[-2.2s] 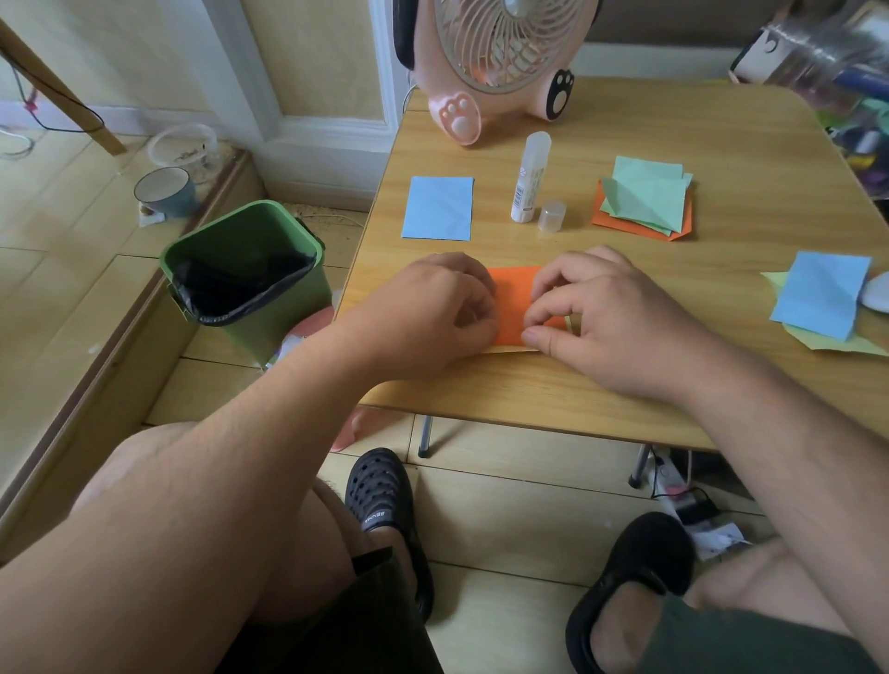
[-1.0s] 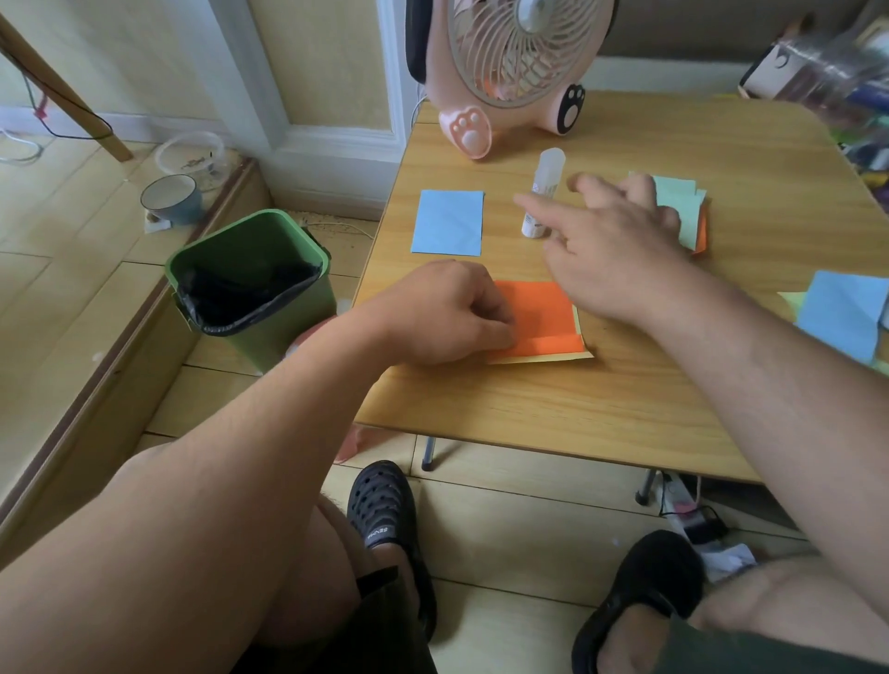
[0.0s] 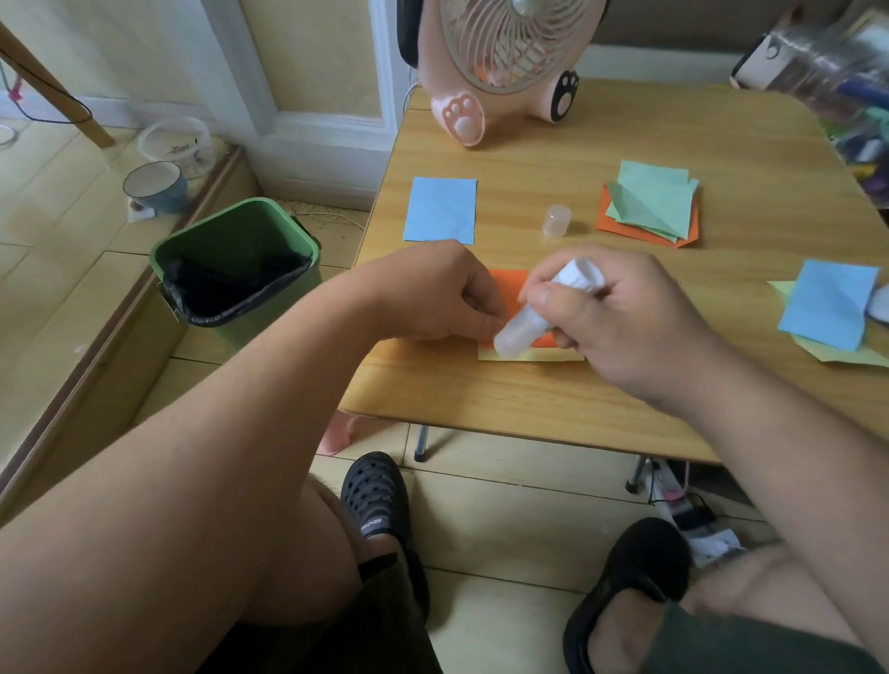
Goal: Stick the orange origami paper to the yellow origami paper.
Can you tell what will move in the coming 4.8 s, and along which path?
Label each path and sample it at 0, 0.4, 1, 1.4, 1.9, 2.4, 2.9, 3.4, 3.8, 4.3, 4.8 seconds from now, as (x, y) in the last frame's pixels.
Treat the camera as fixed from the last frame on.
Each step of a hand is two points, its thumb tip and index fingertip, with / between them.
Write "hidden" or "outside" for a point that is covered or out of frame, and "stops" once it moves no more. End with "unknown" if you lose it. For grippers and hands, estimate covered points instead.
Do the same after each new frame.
white glue stick: (547, 307) (516, 321) (509, 321) (521, 322) (537, 323) (572, 327) (608, 331) (620, 330) (663, 250) (645, 262) (654, 253)
orange paper with yellow backing: (514, 297) (502, 280) (500, 277) (502, 285) (513, 297) (526, 313) stops
left hand: (506, 331)/(501, 330) (494, 325)/(486, 333) (491, 313)/(491, 332) (501, 322)/(493, 333) (505, 320)/(498, 331) (502, 322)/(504, 325) (499, 321)/(503, 325) (502, 325)/(506, 326) (503, 327)/(501, 333) (518, 312)/(502, 294) (530, 322)/(494, 287)
right hand: (531, 289)/(524, 307) (502, 311)/(501, 326) (491, 324)/(495, 336) (504, 320)/(507, 335) (520, 321)/(522, 332) (556, 321)/(554, 333) (590, 328)/(587, 338) (606, 322)/(599, 333) (657, 277)/(674, 243) (614, 293)/(633, 253) (551, 309)/(593, 335)

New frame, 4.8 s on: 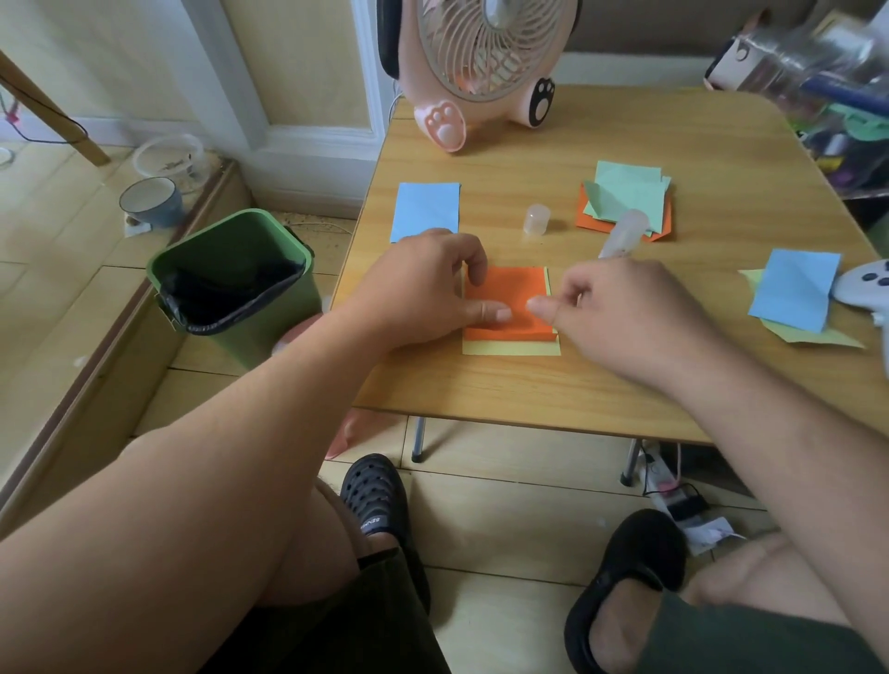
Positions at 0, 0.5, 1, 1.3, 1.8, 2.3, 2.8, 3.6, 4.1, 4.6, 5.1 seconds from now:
white glue stick: (620, 245) (620, 245) (620, 245) (620, 245) (620, 245) (631, 245) (644, 262) (582, 221) stops
orange paper with yellow backing: (510, 308) (509, 313) (504, 320) (499, 320) (503, 324) (508, 322) (534, 315) (518, 321) (511, 321) (509, 321) (477, 277)
left hand: (512, 316)/(477, 284) (505, 330)/(482, 303) (500, 359)/(500, 319) (497, 366)/(496, 318) (492, 357)/(503, 322) (490, 370)/(499, 326) (563, 349)/(540, 321) (516, 348)/(514, 322) (483, 331)/(516, 302) (514, 327)/(495, 271) (468, 260)/(454, 222)
right hand: (530, 302)/(571, 325) (510, 333)/(571, 329) (508, 342)/(533, 333) (489, 349)/(511, 336) (523, 365)/(533, 352) (603, 286)/(608, 291) (626, 241)/(664, 234) (535, 307)/(585, 307) (545, 288)/(551, 298) (559, 285)/(548, 268) (532, 300)/(544, 314)

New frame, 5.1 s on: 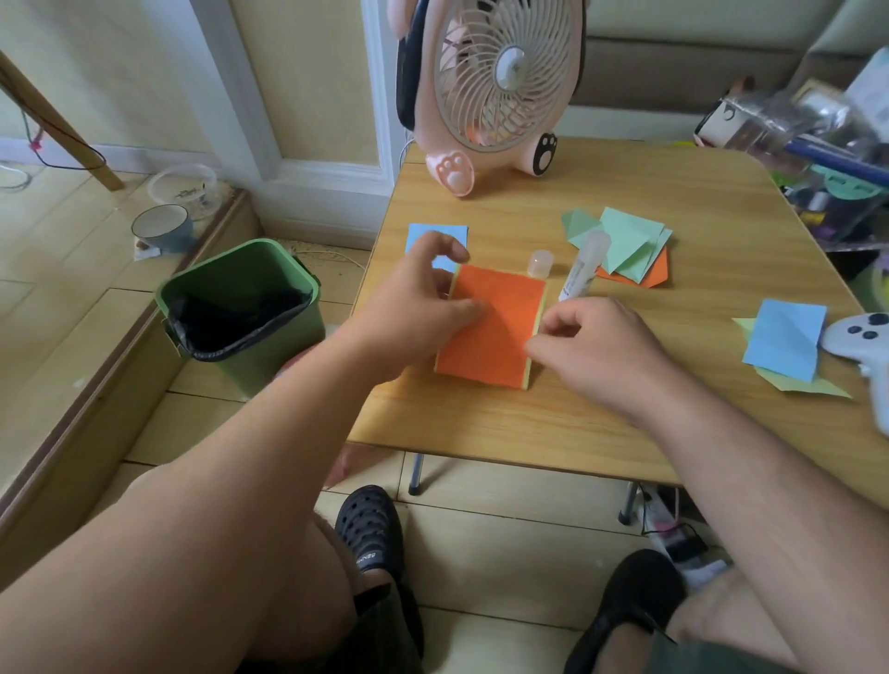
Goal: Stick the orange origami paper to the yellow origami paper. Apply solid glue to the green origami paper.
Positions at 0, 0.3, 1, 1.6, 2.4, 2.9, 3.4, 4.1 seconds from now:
orange paper with yellow backing: (490, 327) (456, 251) (437, 246) (438, 252) (448, 249) stops
green origami paper: (579, 227) (579, 227) (579, 227) (579, 227) (579, 227) (597, 234) (555, 182) (518, 252)
green origami paper: (632, 240) (632, 240) (632, 240) (632, 240) (632, 240) (637, 246) (661, 238) (680, 307)
green origami paper: hidden hidden hidden hidden (648, 260) (648, 260) (651, 246) (660, 239)
left hand: (477, 303)/(464, 267) (435, 244)/(432, 248) (408, 253)/(403, 240) (406, 257)/(410, 257) (564, 207)/(560, 183) (576, 211)/(571, 219) (515, 163)/(531, 153) (491, 222)/(498, 225)
right hand: (537, 343)/(549, 357) (495, 299)/(492, 282) (474, 258)/(462, 246) (458, 273)/(459, 278) (673, 230)/(665, 216) (656, 225)/(651, 235) (709, 208)/(691, 213) (682, 261)/(673, 267)

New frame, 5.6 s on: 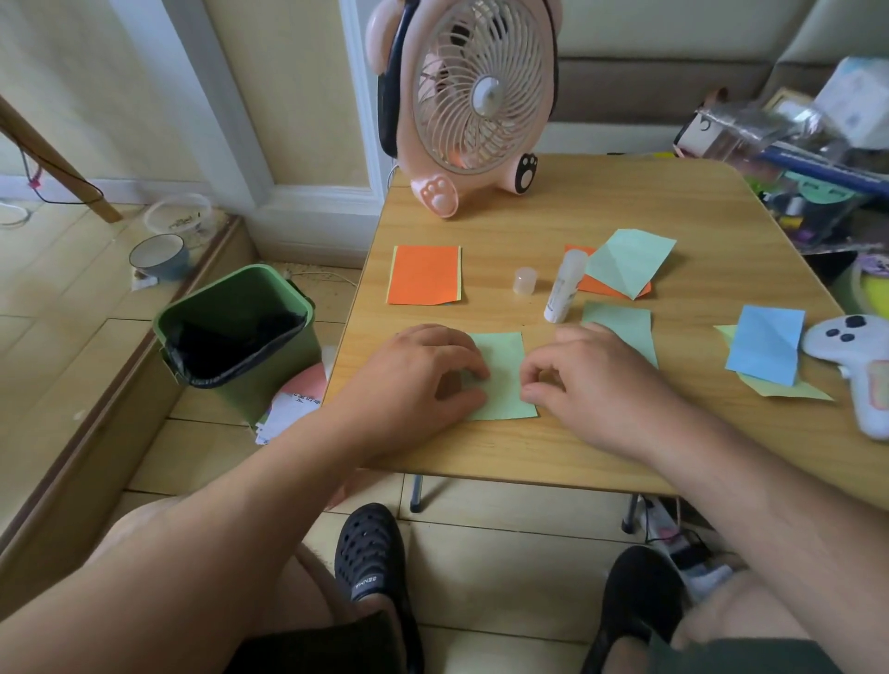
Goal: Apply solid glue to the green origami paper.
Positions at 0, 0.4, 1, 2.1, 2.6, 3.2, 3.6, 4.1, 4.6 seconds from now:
white glue stick: (565, 286) (565, 286) (566, 250) (495, 303) (523, 275) (503, 301) (518, 304) (546, 305) (556, 304)
green origami paper: (497, 375) (500, 374) (512, 375) stops
left hand: (481, 393)/(482, 376) (484, 393)/(487, 377) (498, 380)/(497, 377) (493, 392)/(496, 391) (488, 389)/(493, 389) (488, 387)/(491, 392) (487, 385)/(488, 391) (489, 385)/(487, 392) (496, 387)/(506, 380)
right hand: (520, 387)/(527, 397) (569, 321)/(542, 299) (549, 234)/(535, 247) (469, 312)/(490, 318) (497, 268)/(504, 278) (475, 299)/(493, 314) (495, 309)/(513, 323) (522, 310)/(533, 316) (530, 307)/(544, 321)

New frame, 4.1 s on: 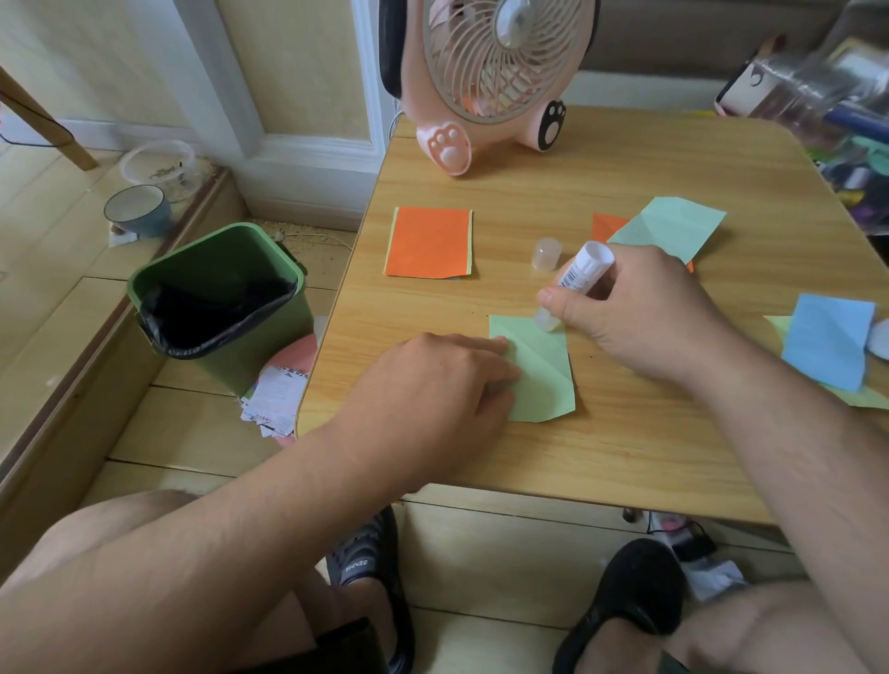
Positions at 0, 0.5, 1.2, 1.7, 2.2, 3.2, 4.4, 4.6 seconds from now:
white glue stick: (574, 285) (586, 285) (537, 278) (528, 288) (574, 291) (583, 277) (563, 298) (578, 298)
left hand: (503, 380)/(499, 385) (511, 383)/(523, 374) (506, 395)/(510, 380) (508, 394)/(517, 372) (515, 388)/(528, 361) (520, 426)/(526, 382) (516, 398)/(532, 386) (515, 398)/(532, 385)
right hand: (546, 291)/(558, 298) (555, 287)/(571, 304) (505, 279)/(523, 292) (497, 293)/(523, 302) (544, 293)/(558, 301) (550, 274)/(565, 290) (529, 302)/(549, 311) (544, 302)/(563, 311)

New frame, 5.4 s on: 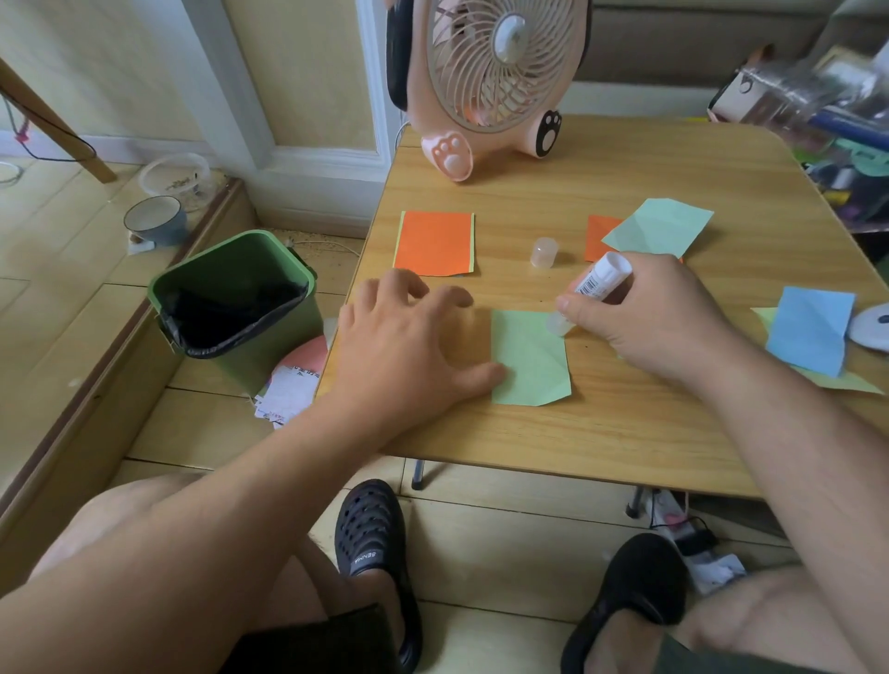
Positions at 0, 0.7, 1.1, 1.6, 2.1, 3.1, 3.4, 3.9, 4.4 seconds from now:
white glue stick: (589, 292) (565, 275) (528, 295) (558, 298) (584, 300) (546, 301) (527, 306) (531, 308) (576, 306)
left hand: (506, 366)/(470, 299) (504, 342)/(456, 273) (500, 347)/(460, 277) (501, 347)/(461, 277) (502, 347)/(462, 278) (502, 349)/(462, 279) (503, 351)/(462, 278) (511, 351)/(458, 280) (511, 353)/(460, 279)
right hand: (558, 297)/(577, 306) (538, 273)/(548, 282) (499, 300)/(515, 308) (529, 303)/(544, 309) (556, 304)/(567, 310) (518, 302)/(528, 310) (499, 308)/(513, 314) (503, 310)/(518, 312) (546, 315)/(558, 317)

